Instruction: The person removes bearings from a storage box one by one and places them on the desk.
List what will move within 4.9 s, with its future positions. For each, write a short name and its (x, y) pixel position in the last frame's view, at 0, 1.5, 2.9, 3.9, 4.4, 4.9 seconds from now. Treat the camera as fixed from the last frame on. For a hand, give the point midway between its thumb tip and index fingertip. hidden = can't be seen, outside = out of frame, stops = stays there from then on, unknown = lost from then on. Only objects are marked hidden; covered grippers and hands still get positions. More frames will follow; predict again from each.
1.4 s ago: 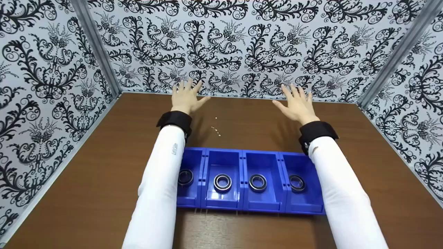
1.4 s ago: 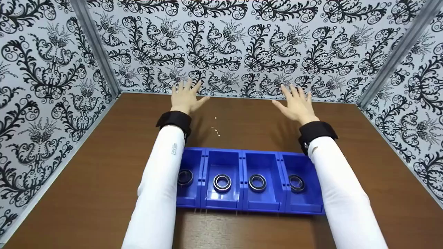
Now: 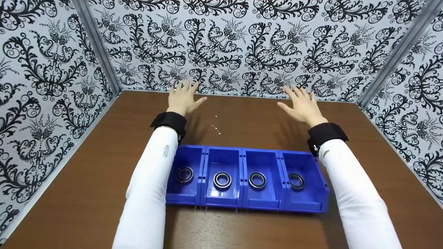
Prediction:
right hand: (282, 96) (296, 112) (304, 140) (311, 155) (310, 162) (312, 169)

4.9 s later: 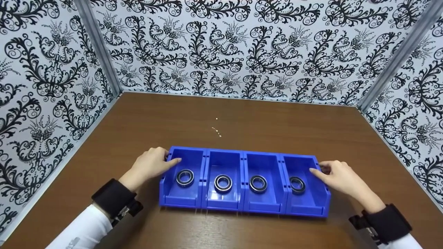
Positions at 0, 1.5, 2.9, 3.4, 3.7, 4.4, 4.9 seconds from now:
blue four-compartment storage box: (244, 181) (244, 181) (243, 178) (243, 174) (243, 172) (243, 167) (244, 163)
black and silver ball bearing: (296, 185) (296, 185) (295, 182) (294, 178) (294, 176) (292, 170) (292, 166)
left hand: (174, 166) (170, 170) (169, 167) (171, 163) (171, 161) (172, 156) (174, 153)
right hand: (313, 173) (317, 182) (319, 180) (318, 175) (318, 172) (316, 167) (314, 163)

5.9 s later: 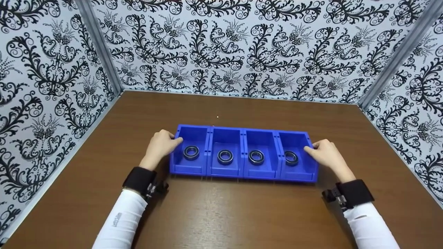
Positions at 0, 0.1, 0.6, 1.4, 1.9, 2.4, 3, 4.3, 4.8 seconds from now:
blue four-compartment storage box: (244, 154) (243, 153) (243, 149) (243, 143) (243, 141) (243, 138) stops
black and silver ball bearing: (291, 158) (290, 157) (288, 153) (287, 148) (286, 145) (286, 142) stops
left hand: (177, 144) (177, 144) (179, 140) (183, 135) (184, 132) (185, 130) (185, 128) stops
right hand: (309, 154) (309, 153) (307, 150) (305, 143) (303, 139) (303, 138) (302, 135) (303, 136) (304, 130)

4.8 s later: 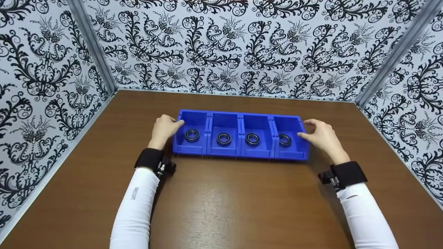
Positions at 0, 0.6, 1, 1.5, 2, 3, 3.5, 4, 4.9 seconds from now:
right hand: (303, 130) (298, 129) (291, 131) (286, 134) (283, 137) (281, 141) stops

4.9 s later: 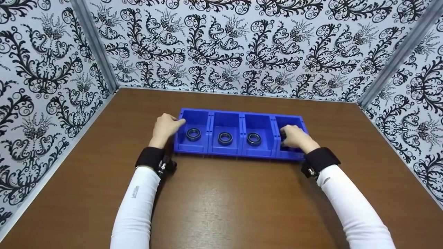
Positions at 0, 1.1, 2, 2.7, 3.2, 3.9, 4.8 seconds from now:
black and silver ball bearing: (284, 137) (285, 136) (285, 135) (286, 133) (286, 130) (288, 127) (290, 125)
right hand: (282, 140) (282, 143) (283, 142) (283, 137) (283, 133) (284, 130) (287, 128)

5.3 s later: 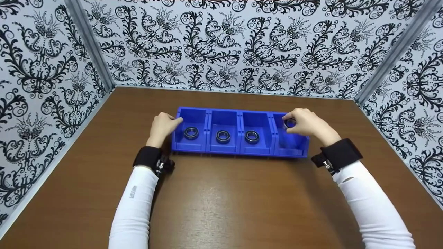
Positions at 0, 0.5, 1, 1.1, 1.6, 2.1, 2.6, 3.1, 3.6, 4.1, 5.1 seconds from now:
black and silver ball bearing: (290, 123) (292, 126) (292, 129) (293, 130) (293, 134) (295, 138) (297, 144) (298, 149) (301, 156) (302, 164) (302, 180)
right hand: (287, 127) (288, 129) (288, 132) (288, 133) (288, 138) (291, 142) (292, 148) (293, 154) (295, 160) (296, 167) (297, 185)

